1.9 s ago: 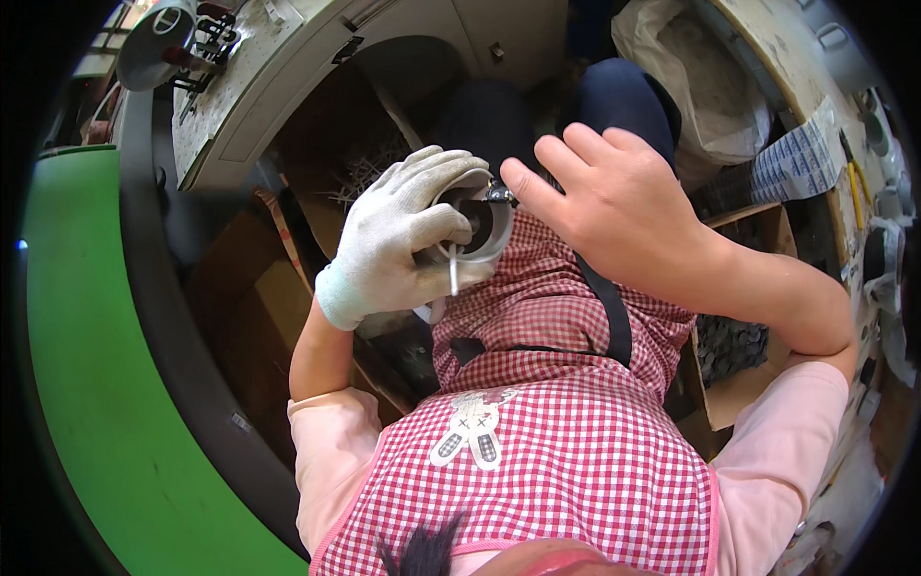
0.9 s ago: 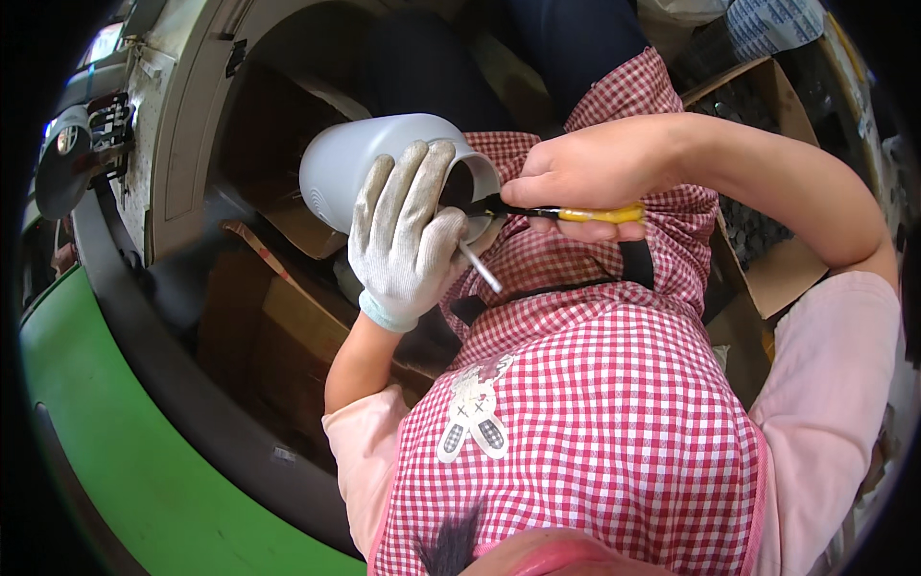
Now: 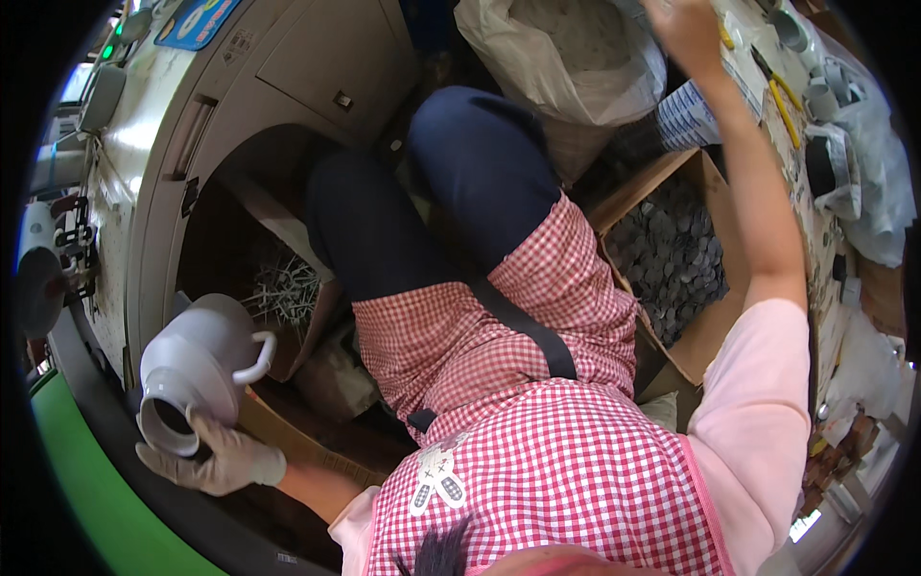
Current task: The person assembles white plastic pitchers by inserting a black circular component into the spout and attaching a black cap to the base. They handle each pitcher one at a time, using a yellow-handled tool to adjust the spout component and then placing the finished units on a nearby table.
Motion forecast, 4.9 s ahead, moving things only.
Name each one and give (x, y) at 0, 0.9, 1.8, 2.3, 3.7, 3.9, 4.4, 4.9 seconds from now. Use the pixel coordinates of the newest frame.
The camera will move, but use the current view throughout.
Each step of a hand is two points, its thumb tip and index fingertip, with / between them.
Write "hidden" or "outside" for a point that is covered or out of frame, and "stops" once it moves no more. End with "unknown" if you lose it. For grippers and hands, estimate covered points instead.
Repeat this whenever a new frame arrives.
white plastic pitcher: (199, 364) (336, 345) (361, 358) (418, 300) hidden hidden outside outside
left hand: (178, 404)/(144, 443) (411, 384)/(248, 342) (458, 374)/(339, 347) (334, 331)/(266, 303) (414, 290)/(434, 231) (414, 288)/(437, 230) (417, 280)/(443, 229) (413, 278)/(441, 231)
right hand: outside (608, 119)/(609, 121) (437, 374)/(404, 364) (497, 261)/(504, 240) unknown

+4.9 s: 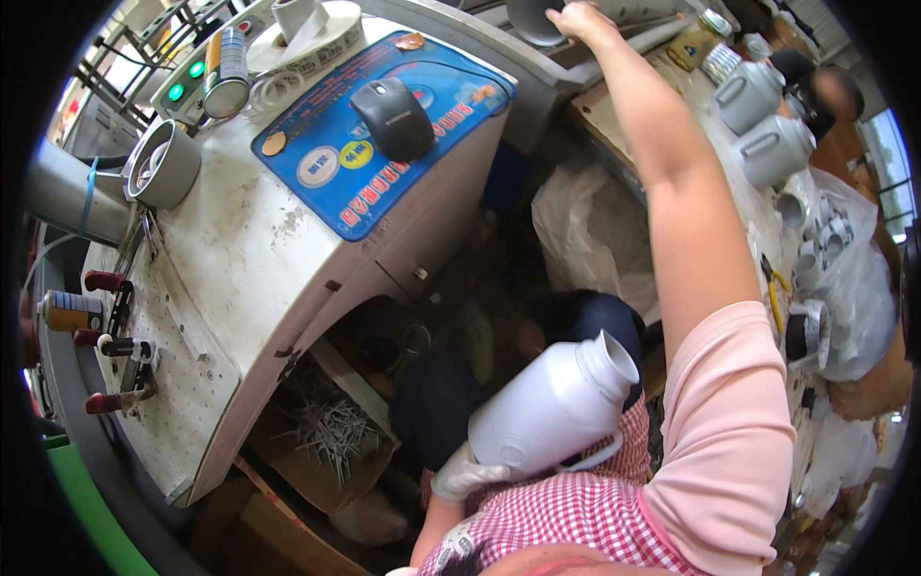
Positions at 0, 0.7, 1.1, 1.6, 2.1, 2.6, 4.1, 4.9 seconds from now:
white plastic pitcher: (551, 410) (481, 400) (488, 426) (506, 425) (519, 436) (522, 436) (506, 435) (495, 436)
yellow-handled knife: (744, 260) (744, 260) (744, 260) (744, 260) (744, 260) (744, 260) hidden (590, 491)
dark round cap: hidden hidden (662, 395) (660, 388) (544, 467) (545, 468) (492, 463) (483, 457)
left hand: (503, 471)/(515, 426) (428, 473)/(431, 435) (443, 492)/(443, 459) (488, 476)/(491, 448) (519, 477)/(515, 451) (535, 477)/(524, 455) (500, 469)/(487, 444) (483, 480)/(496, 470)
right hand: (561, 7)/(585, 11) (689, 391)/(688, 393) (655, 400)/(662, 391) (671, 393)/(663, 377) (556, 468)/(553, 461) (554, 474)/(556, 472) (710, 206)/(710, 197) (571, 457)/(543, 446)

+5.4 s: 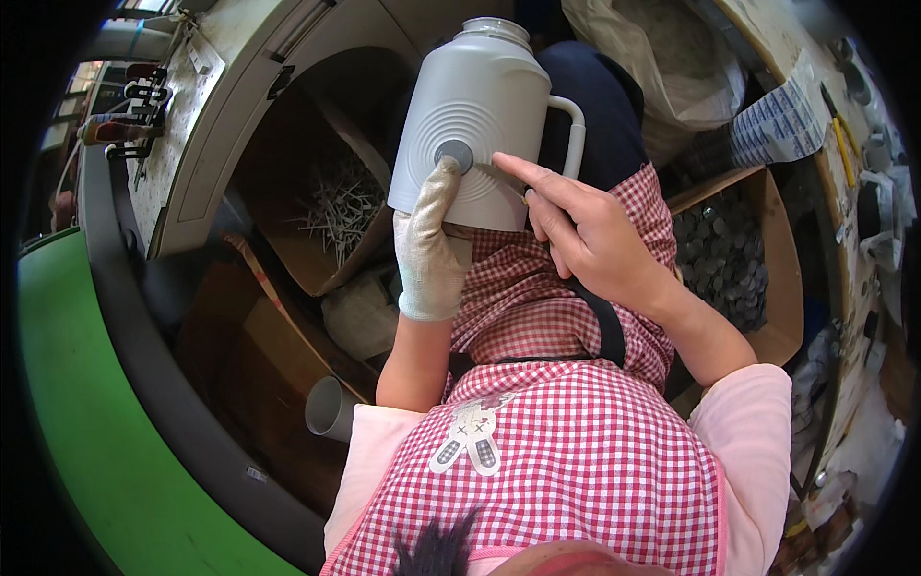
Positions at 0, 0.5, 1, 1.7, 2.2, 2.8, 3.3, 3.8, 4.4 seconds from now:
white plastic pitcher: (472, 130) (472, 129) (470, 130) (477, 139) (480, 152) (491, 138) (504, 103) (240, 159) (86, 151)
yellow-handled knife: (521, 187) (513, 184) (486, 168) (507, 175) (522, 177) (648, 194) (641, 157) (730, 75) (786, 22)
dark round cap: (453, 157) (453, 158) (456, 160) (482, 153) (505, 152) (494, 158) (461, 163) (362, 221) hidden
left hand: (466, 199)/(445, 149) (446, 185)/(444, 146) (457, 182)/(454, 151) (487, 170)/(481, 144) (503, 184)/(503, 156) (488, 178)/(495, 164) (425, 150)/(439, 135) (175, 248)/(165, 234) (65, 173)/(71, 185)
right hand: (535, 199)/(500, 155) (536, 207)/(501, 155) (537, 205)/(492, 152) (539, 181)/(512, 147) (569, 205)/(519, 155) (617, 110)/(605, 71) (640, 48)/(629, 39) outside (698, 8)/outside

